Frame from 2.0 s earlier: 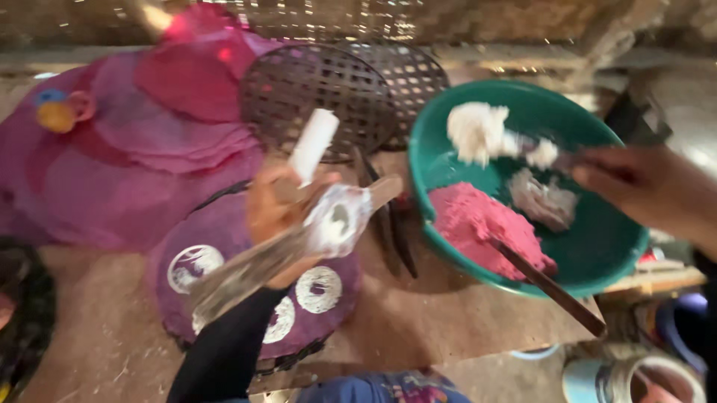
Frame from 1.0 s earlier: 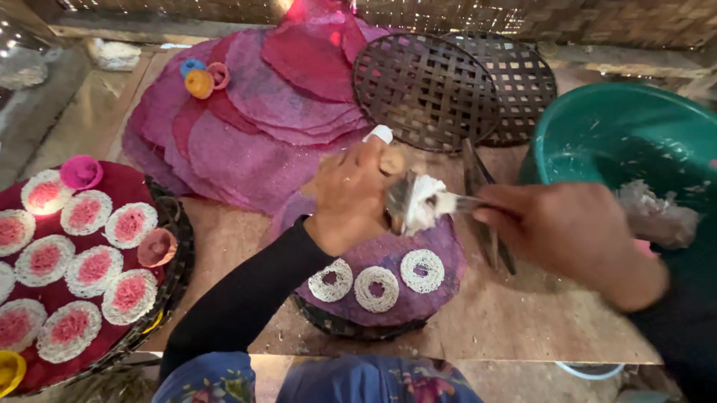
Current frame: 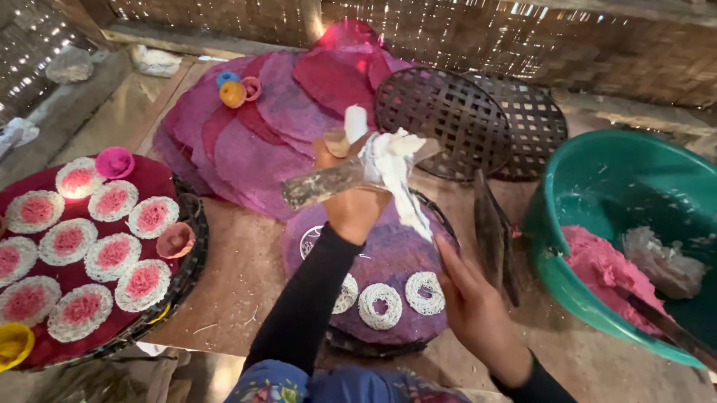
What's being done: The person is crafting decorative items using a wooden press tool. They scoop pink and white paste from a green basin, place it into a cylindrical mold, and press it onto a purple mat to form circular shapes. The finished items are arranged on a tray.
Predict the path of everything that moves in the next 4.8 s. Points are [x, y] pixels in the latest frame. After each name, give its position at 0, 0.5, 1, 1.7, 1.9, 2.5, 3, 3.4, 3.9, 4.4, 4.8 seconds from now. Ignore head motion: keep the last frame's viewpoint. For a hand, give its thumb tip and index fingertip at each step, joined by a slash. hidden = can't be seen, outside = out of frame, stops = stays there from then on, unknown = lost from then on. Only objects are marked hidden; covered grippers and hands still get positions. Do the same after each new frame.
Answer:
dark wooden press base with brass cylinder: [375, 166] [410, 189] [354, 154] [307, 201] [269, 206] [244, 261] [332, 206] [349, 187] [338, 273] [384, 316] [400, 216]
light wooden plunger with white piston: [345, 140] [377, 161] [328, 135] [248, 177] [305, 150] [322, 213] [402, 286] [442, 316] [451, 257] [421, 296] [447, 193]
spatula coated in white paste: [417, 218] [457, 219] [441, 262] [420, 275] [569, 252] [709, 277] outside hidden hidden hidden hidden
left hand: [394, 161]/[384, 144] [423, 188]/[421, 181] [357, 148]/[340, 125] [324, 206]/[306, 187] [299, 187]/[277, 171] [288, 219]/[265, 202] [371, 203]/[354, 183] [385, 218]/[375, 196] [351, 286]/[344, 270] [392, 332]/[387, 317] [325, 210]/[341, 198]
right hand: [449, 279]/[447, 242] [468, 251]/[472, 227] [474, 297]/[467, 275] [466, 295]/[456, 281] [618, 290]/[605, 278] [714, 292]/[712, 292] [536, 323]/[524, 299] [443, 334]/[443, 287] [425, 300]/[451, 229] [413, 345]/[424, 270] [518, 249]/[482, 256]

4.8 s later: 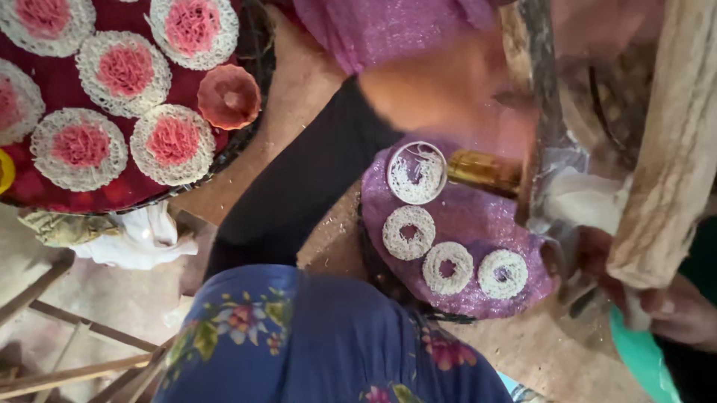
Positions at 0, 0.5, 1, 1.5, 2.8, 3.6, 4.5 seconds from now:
dark wooden press base with brass cylinder: [543, 185] [484, 167] [450, 160] [457, 184] [410, 131] [409, 125] [427, 152]
light wooden plunger with white piston: [650, 207] [551, 167] [510, 170] [512, 182] [478, 72] [469, 64] [495, 109]
white ring mold: [417, 172] [417, 172] [417, 172] [417, 172] [412, 180] [416, 178] [451, 214]
left hand: [485, 164]/[509, 146] outside/[459, 10] [398, 4]/[409, 36] [375, 5]/[435, 6] [443, 147]/[442, 92] [441, 146]/[444, 93] [452, 174]/[452, 135]
right hand: [650, 297]/[574, 248] [602, 216]/[580, 221] [550, 208]/[530, 219] [552, 219]/[545, 242] [419, 177]/[430, 159] [397, 201]/[436, 151] [467, 234]/[493, 188]

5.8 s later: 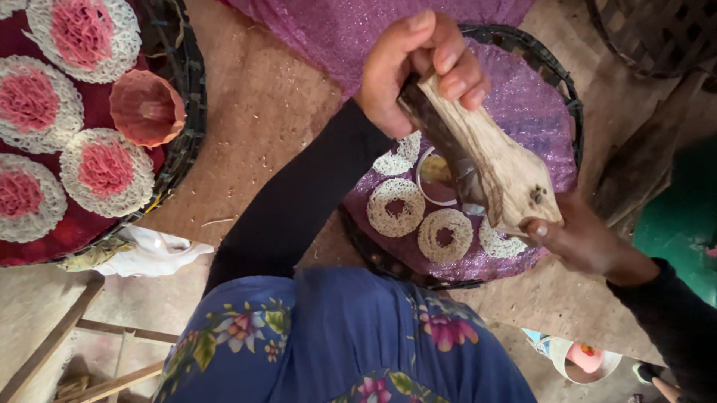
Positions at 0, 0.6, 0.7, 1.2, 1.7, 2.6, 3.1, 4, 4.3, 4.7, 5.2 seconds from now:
dark wooden press base with brass cylinder: [462, 179] [477, 169] [465, 162] [468, 181] [462, 149] [408, 158] [391, 145] [317, 133] [274, 135] [357, 180] [475, 245]
light wooden plunger with white piston: [518, 188] [530, 182] [517, 176] [522, 195] [539, 129] [457, 105] [422, 86] [340, 72] [279, 59] [354, 124] [533, 332]
white ring mold: [443, 177] [443, 177] [443, 177] [443, 177] [443, 177] [443, 181] [511, 154] [510, 220] stops
left hand: [422, 18]/[428, 67] [442, 5]/[438, 56] outside/[424, 46] [402, 18]/[448, 44] [494, 178]/[493, 137] [457, 164]/[456, 117] [434, 151]/[429, 89] [378, 132]/[379, 88] [342, 130]/[325, 74] [377, 163]/[364, 108] [512, 327]/[546, 300]
right hand: [528, 223]/[517, 196] [532, 217]/[535, 207] [517, 213]/[523, 207] [525, 223]/[542, 250] [492, 197]/[497, 172] [426, 202]/[444, 153] [473, 187]/[533, 128] [570, 140]/[557, 130] [595, 172]/[574, 165] [510, 233]/[502, 214] outside

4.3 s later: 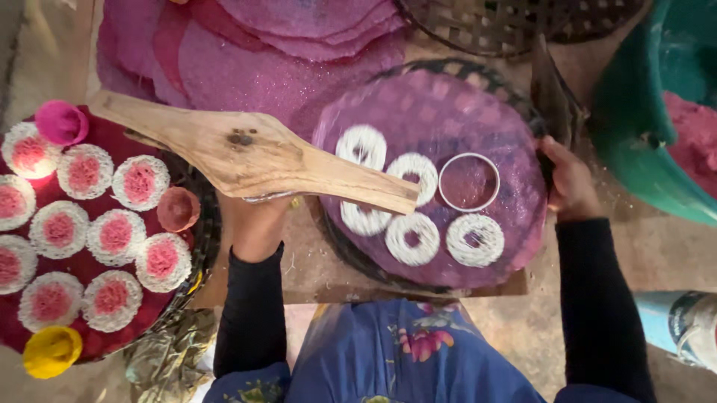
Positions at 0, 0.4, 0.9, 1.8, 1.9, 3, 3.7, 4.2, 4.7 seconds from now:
dark wooden press base with brass cylinder: [260, 198] [319, 202] [416, 209] [479, 251] [476, 282] [315, 325] [540, 236] [633, 133] [595, 155]
light wooden plunger with white piston: [247, 151] [314, 173] [495, 256] [655, 86] [495, 117] [340, 153] [558, 107] [604, 73] [535, 65]
spatula coated in white paste: hidden hidden hidden hidden hidden hidden outside outside [638, 165]
woven tray lined with purple mat: [431, 179] [416, 164] stops
left hand: [304, 178]/[279, 149] [342, 194]/[316, 161] [487, 265]/[499, 229] [505, 261]/[500, 241] [491, 247]/[487, 219] [287, 315]/[269, 272] [532, 199]/[505, 162] [622, 135]/[625, 95] [600, 126]/[617, 109]
right hand: [543, 135]/[523, 138] [507, 216]/[495, 205] [667, 156]/[603, 154] [714, 39]/[687, 38] [534, 74]/[507, 89] [617, 138]/[629, 118] outside outside [703, 190]/[680, 182]

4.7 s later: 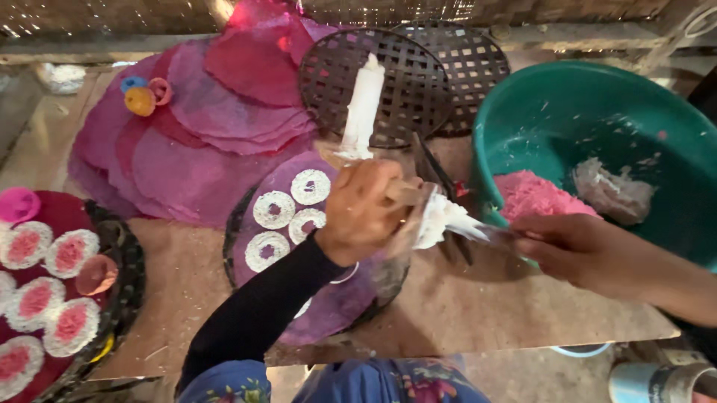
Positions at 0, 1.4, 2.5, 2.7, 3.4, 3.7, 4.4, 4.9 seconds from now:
dark wooden press base with brass cylinder: [414, 222] [359, 181] [235, 238] [230, 236] [246, 205] [288, 255] [331, 304] [392, 242]
light wooden plunger with white piston: [356, 159] [311, 163] [346, 194] [370, 220] [360, 289] [446, 264] [356, 285] [482, 224]
spatula coated in white paste: [476, 231] [419, 204] [665, 209] [650, 203] hidden hidden hidden hidden
left hand: [418, 200]/[416, 187] [366, 172]/[344, 149] [252, 233]/[256, 210] [269, 234]/[272, 215] [259, 224]/[276, 195] [302, 256]/[289, 235] [346, 320]/[332, 301] [315, 236]/[331, 199]
right hand: [520, 249]/[510, 243] [451, 255]/[453, 232] [676, 217]/[673, 217] [656, 206]/[663, 207] [387, 271]/[345, 264] [459, 277]/[425, 239] [332, 332]/[359, 246] [503, 291]/[486, 278]

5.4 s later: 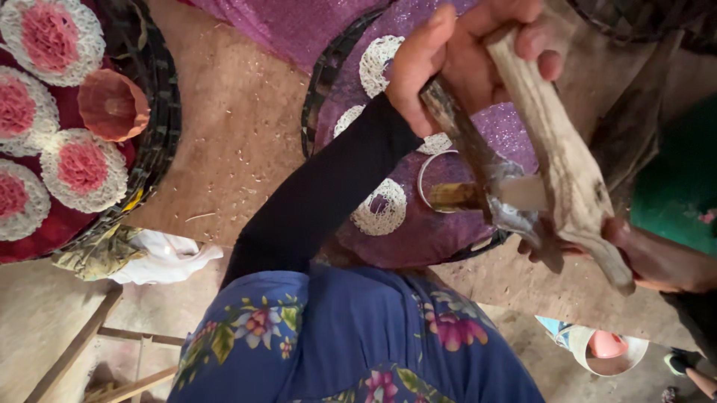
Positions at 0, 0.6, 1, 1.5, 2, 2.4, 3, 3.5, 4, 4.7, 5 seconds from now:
dark wooden press base with brass cylinder: [499, 196] [471, 188] [490, 186] [453, 173] [542, 175] [424, 144] [387, 125] [383, 118] [363, 117] [385, 166] [489, 236]
light wooden plunger with white piston: [574, 190] [528, 189] [546, 198] [501, 182] [604, 189] [489, 83] [432, 62] [411, 51] [386, 50] [436, 132] [554, 252]
white ring mold: [448, 181] [448, 181] [448, 181] [448, 181] [448, 181] [448, 181] [448, 181] [446, 177] [459, 221] [425, 239] hidden
left hand: [435, 5]/[534, 13] [436, 17]/[452, 41] [460, 33]/[471, 55] outside/[434, 18] [500, 122]/[525, 111] [473, 152]/[473, 92] [434, 133]/[427, 89] [424, 134]/[412, 82] [414, 137]/[407, 91] [425, 182]/[416, 158] [468, 270]/[460, 238]
right hand: [597, 224]/[557, 230] [557, 226]/[524, 215] [570, 234]/[561, 253] [519, 221]/[512, 234] [619, 248]/[572, 249] [445, 193]/[450, 158] [426, 204]/[432, 167] [430, 209]/[466, 156] [436, 244]/[488, 190] [480, 248]/[526, 214] [536, 338]/[515, 277]

